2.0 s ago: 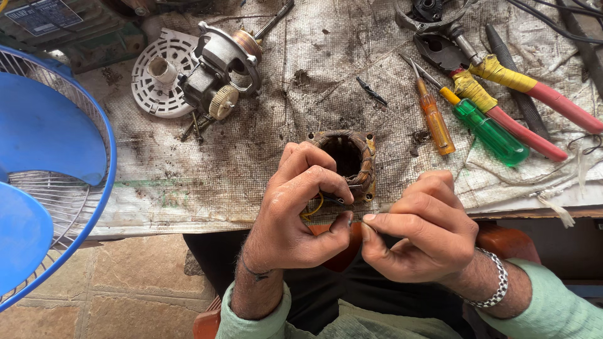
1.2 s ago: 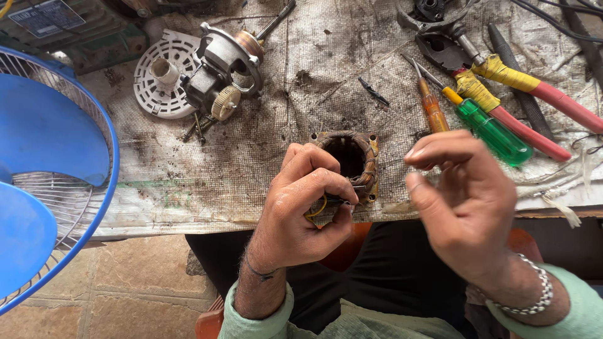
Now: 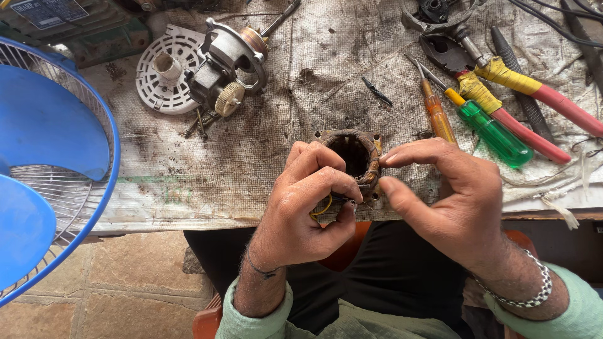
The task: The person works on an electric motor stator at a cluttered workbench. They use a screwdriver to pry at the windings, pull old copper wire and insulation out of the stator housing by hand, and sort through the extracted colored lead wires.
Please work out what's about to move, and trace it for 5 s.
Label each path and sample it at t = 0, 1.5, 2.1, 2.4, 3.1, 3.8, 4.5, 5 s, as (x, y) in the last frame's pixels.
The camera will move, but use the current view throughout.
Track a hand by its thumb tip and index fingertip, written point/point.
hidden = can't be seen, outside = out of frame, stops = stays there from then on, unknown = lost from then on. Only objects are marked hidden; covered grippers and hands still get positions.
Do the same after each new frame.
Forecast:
right hand: (385, 183)/(393, 158) (403, 165)/(410, 157) (391, 185)/(393, 170) (398, 186)/(397, 168) (392, 177)/(401, 169) (419, 174)/(428, 161) (421, 203)/(420, 187) (433, 201)/(434, 188)

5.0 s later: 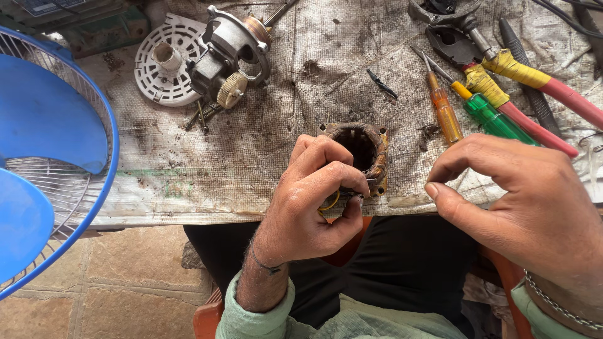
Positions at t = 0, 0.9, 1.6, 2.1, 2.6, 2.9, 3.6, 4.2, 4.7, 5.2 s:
right hand: (435, 196)/(436, 183) (413, 194)/(419, 174) (431, 194)/(422, 171) (412, 196)/(405, 177) (419, 189)/(419, 174) (422, 188)/(416, 166) (393, 193)/(388, 176) (429, 191)/(419, 172) (432, 198)/(427, 162) (410, 223)/(403, 202)

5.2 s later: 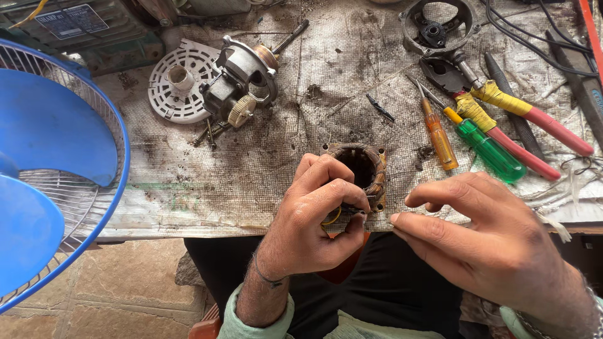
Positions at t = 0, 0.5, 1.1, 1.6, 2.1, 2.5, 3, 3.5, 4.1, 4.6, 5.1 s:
right hand: (408, 239)/(401, 219) (412, 215)/(417, 215) (439, 220)/(443, 222) (392, 240)/(422, 228) (406, 216)/(441, 210) (439, 210)/(474, 199) (414, 199)/(433, 176) (422, 208)/(444, 185) (425, 210)/(448, 185) (441, 198)/(465, 174) (414, 214)/(437, 177)

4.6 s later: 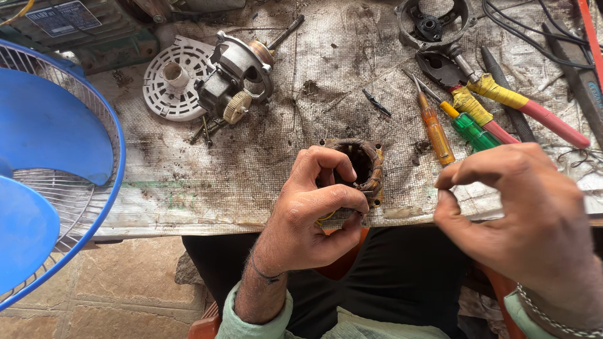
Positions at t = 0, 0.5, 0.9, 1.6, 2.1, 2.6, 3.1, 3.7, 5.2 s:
left hand: (357, 222)/(362, 212) (354, 221)/(360, 211) (356, 222)/(362, 212) (354, 221)/(361, 211) (355, 219)/(360, 209) (354, 218)/(364, 210) (356, 210)/(367, 205) (374, 212)/(377, 211) (334, 212)/(325, 199)
right hand: (439, 193)/(462, 168) (412, 209)/(435, 172) (417, 192)/(436, 163) (435, 182)/(450, 151) (411, 216)/(436, 191) (414, 226)/(445, 209) (402, 249)/(440, 240) (413, 249)/(454, 221) (381, 276)/(365, 185)

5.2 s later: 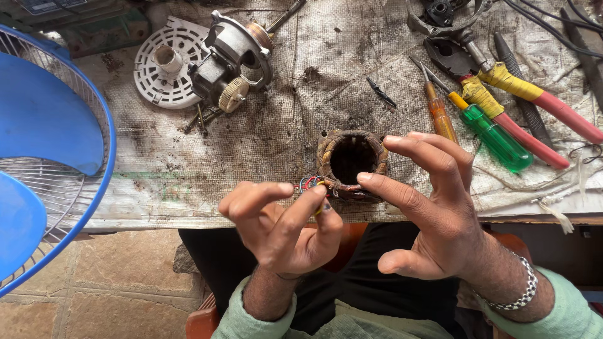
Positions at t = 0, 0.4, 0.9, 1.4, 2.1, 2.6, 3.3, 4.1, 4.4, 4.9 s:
motor stator with copper windings and colored leads: (352, 165) (352, 165) (353, 164) (351, 163) (350, 163) (349, 163) (350, 165) (345, 144) stops
left hand: (334, 206)/(324, 192) (326, 207)/(323, 204) (326, 204)/(317, 198) (317, 201)/(305, 196) (314, 206)/(301, 202) (313, 203)/(300, 201) (377, 210)/(332, 158) (375, 175)/(303, 86) (382, 179)/(296, 90) (376, 188)/(291, 96)
right hand: (380, 272)/(366, 178) (372, 277)/(365, 176) (389, 240)/(441, 168) (448, 193)/(488, 167) (439, 193)/(472, 178) (429, 195)/(454, 183) (376, 208)/(426, 166) (390, 183)/(449, 130) (381, 198)/(404, 158) (373, 207)/(398, 160)

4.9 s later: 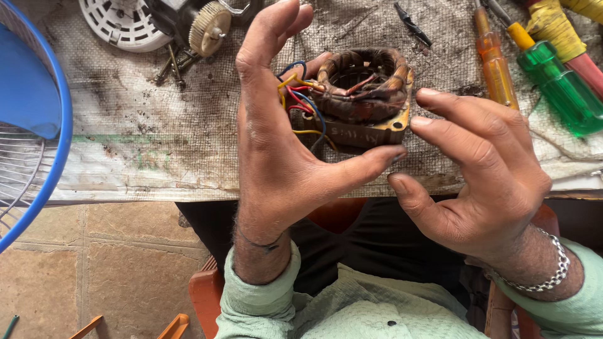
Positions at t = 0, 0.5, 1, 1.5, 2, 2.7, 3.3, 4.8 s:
motor stator with copper windings and colored leads: (358, 100) (354, 100) (353, 100) (351, 100) (350, 101) (362, 113) (369, 116) (376, 121)
left hand: (392, 153)/(289, 33) (383, 152)/(281, 38) (383, 151)/(277, 26) (379, 157)/(273, 29) (378, 159)/(271, 30) (386, 165)/(301, 54) (386, 173)/(335, 57) (392, 173)/(368, 83)
right hand: (387, 174)/(422, 119) (382, 176)/(410, 120) (381, 174)/(408, 120) (382, 174)/(402, 133) (401, 164)/(441, 110) (466, 140)/(471, 112) (441, 147)/(433, 121) (425, 142)/(432, 136)

